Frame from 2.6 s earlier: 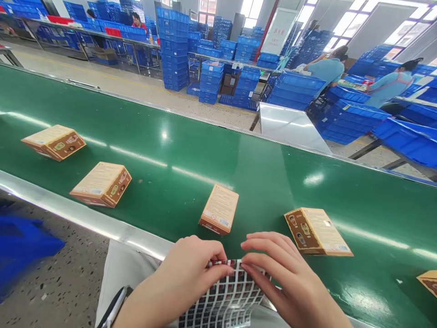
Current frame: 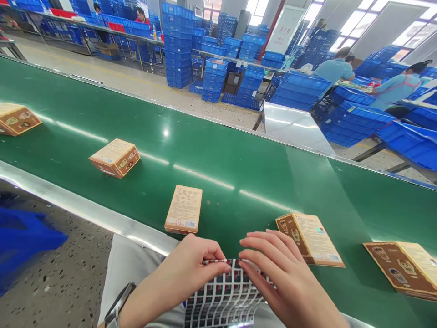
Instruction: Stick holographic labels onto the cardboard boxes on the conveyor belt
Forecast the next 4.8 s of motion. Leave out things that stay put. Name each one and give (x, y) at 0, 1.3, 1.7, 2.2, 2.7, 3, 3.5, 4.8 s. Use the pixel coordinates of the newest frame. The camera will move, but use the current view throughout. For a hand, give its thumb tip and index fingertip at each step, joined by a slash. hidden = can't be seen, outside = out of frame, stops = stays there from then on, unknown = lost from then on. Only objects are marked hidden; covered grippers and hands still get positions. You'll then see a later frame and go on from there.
sheet of holographic labels: (222, 296) (231, 301) (229, 316) (226, 309) (224, 308) (222, 294) (197, 283) (216, 295)
tan and brown cardboard box: (184, 210) (224, 226) (235, 232) (371, 282) stops
tan and brown cardboard box: (115, 158) (115, 158) (115, 158) (115, 158) (115, 158) (115, 158) (204, 189) (238, 201)
small holographic label: hidden (233, 214) (280, 232) (382, 271) stops
small holographic label: hidden hidden hidden hidden hidden (225, 263) (224, 175) hidden
left hand: (228, 267)/(221, 279) (218, 294)/(211, 296) (227, 302)/(222, 304) (230, 286)/(229, 291) (223, 274)/(223, 285) (217, 266)/(214, 262) (199, 252)/(201, 257) (228, 271)/(227, 274)
right hand: (250, 258)/(240, 261) (236, 208)/(233, 219) (244, 212)/(251, 214) (241, 279)/(235, 276) (244, 268)/(235, 276) (243, 265)/(230, 272) (224, 177)/(225, 175) (250, 194)/(253, 199)

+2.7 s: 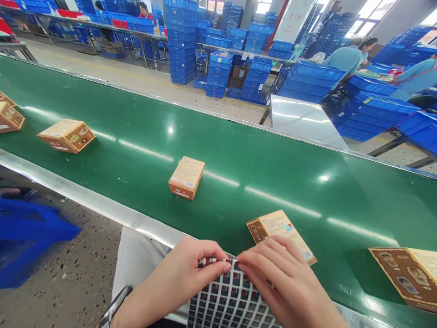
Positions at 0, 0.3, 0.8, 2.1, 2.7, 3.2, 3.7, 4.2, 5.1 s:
sheet of holographic labels: (229, 299) (227, 285) (202, 275) (221, 287) (252, 278) (234, 320) (220, 311) (221, 298) (206, 261)
tan and brown cardboard box: (186, 178) (186, 178) (209, 184) (244, 195) (317, 231) stops
small holographic label: hidden (230, 256) (229, 170) hidden (279, 197) (279, 197) (279, 197) (279, 197) hidden
left hand: (228, 267)/(228, 278) (221, 259)/(219, 255) (204, 245)/(206, 250) (233, 264)/(232, 268) (243, 257)/(242, 262) (228, 288)/(228, 291) (217, 276)/(222, 286) (224, 275)/(217, 289) (198, 249)/(194, 261)
right hand: (249, 261)/(240, 269) (248, 259)/(235, 265) (229, 172)/(230, 170) (256, 189)/(259, 194) (267, 257)/(259, 248) (244, 276)/(243, 280) (235, 268)/(236, 278) (237, 266)/(234, 275) (218, 240)/(214, 246)

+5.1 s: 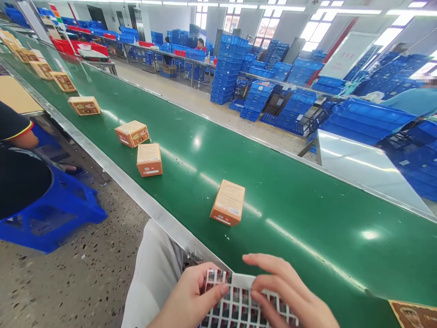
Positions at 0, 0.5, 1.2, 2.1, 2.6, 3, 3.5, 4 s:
sheet of holographic labels: (242, 302) (213, 297) (183, 291) outside outside (219, 318) (226, 286) (230, 301)
tan and brown cardboard box: (228, 202) (235, 224) (259, 247) (371, 325) stops
tan and brown cardboard box: (150, 159) (150, 159) (150, 159) (150, 159) (150, 159) (150, 159) (224, 211) (236, 222)
small holographic label: hidden (240, 185) (271, 236) outside stops
small holographic label: hidden hidden hidden hidden (261, 297) (263, 254) (231, 199) hidden
left hand: (237, 284)/(221, 293) (230, 322)/(230, 321) (244, 324)/outside outside (264, 311)/(257, 327) (214, 265)/(205, 283) (218, 255)/(214, 272) (232, 273)/(226, 293)
right hand: (261, 282)/(254, 287) (241, 230)/(237, 188) (274, 237)/(267, 246) (324, 273)/(316, 272) (270, 300)/(259, 296) (269, 258)/(263, 264) (230, 195)/(227, 202) (242, 205)/(242, 213)

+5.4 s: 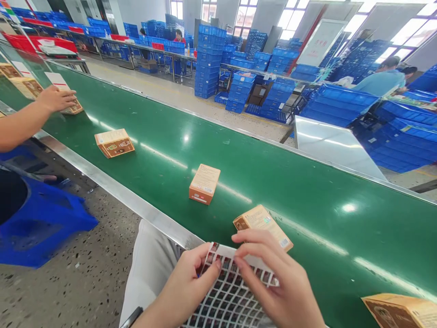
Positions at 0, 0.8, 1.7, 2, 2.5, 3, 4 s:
sheet of holographic labels: (229, 292) (194, 275) (184, 293) (181, 301) (238, 308) (237, 292) (195, 262)
tan and brown cardboard box: (205, 183) (217, 214) (239, 230) (247, 235) (414, 320) stops
tan and brown cardboard box: (115, 142) (115, 142) (115, 142) (115, 142) (115, 142) (115, 142) (189, 195)
small holographic label: hidden (230, 185) hidden hidden (277, 235) (277, 235) hidden
left hand: (226, 258)/(220, 274) (207, 268)/(213, 280) (230, 290)/(237, 304) (238, 299)/(245, 313) (243, 275)/(222, 294) (231, 272)/(224, 290) (182, 241)/(184, 253)
right hand: (244, 253)/(239, 261) (228, 203)/(229, 185) (251, 218)/(252, 224) (264, 216)/(276, 218) (248, 274)/(243, 261) (250, 272)/(244, 266) (199, 198)/(210, 176)

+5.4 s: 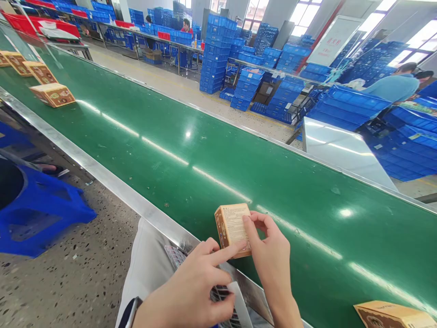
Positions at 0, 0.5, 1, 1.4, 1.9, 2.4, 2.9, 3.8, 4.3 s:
sheet of holographic labels: (218, 299) (257, 303) (240, 307) (240, 312) (252, 325) outside outside outside outside
tan and brown cardboard box: (234, 230) (250, 239) stops
left hand: (223, 294)/(213, 314) (237, 274)/(237, 288) (223, 281)/(220, 252) (225, 271)/(225, 281) (228, 289)/(222, 297) (225, 283)/(206, 316) (231, 315)/outside (227, 294)/(220, 309) (231, 291)/(221, 303)
right hand: (246, 215)/(247, 222) (292, 246)/(284, 242) (262, 294)/(261, 276) (263, 299)/(259, 293) (273, 293)/(268, 313) (265, 310)/outside outside (278, 321)/outside (286, 319)/outside

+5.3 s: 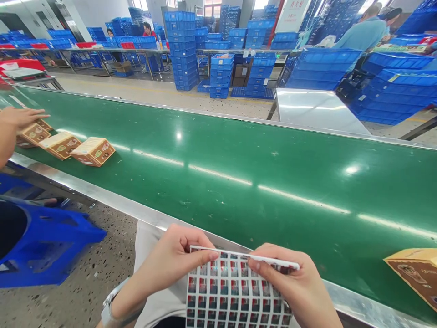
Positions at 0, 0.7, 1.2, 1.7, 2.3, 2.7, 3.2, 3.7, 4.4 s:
sheet of holographic labels: (239, 290) (242, 288) (232, 274) (225, 278) (225, 276) (229, 278) (224, 274) (224, 281) (223, 281)
left hand: (218, 254)/(213, 268) (218, 254)/(224, 259) (209, 234)/(202, 254) (203, 235)/(205, 238) (205, 234)/(201, 247) (206, 232)/(202, 248) (213, 256)/(211, 238) (217, 247)/(213, 256) (214, 248)/(219, 258)
right hand: (246, 257)/(250, 272) (251, 251)/(255, 271) (255, 245)/(254, 259) (270, 244)/(255, 252) (271, 240)/(263, 251) (267, 240)/(262, 241) (265, 245)/(261, 260) (253, 256)/(250, 259) (278, 253)/(270, 246)

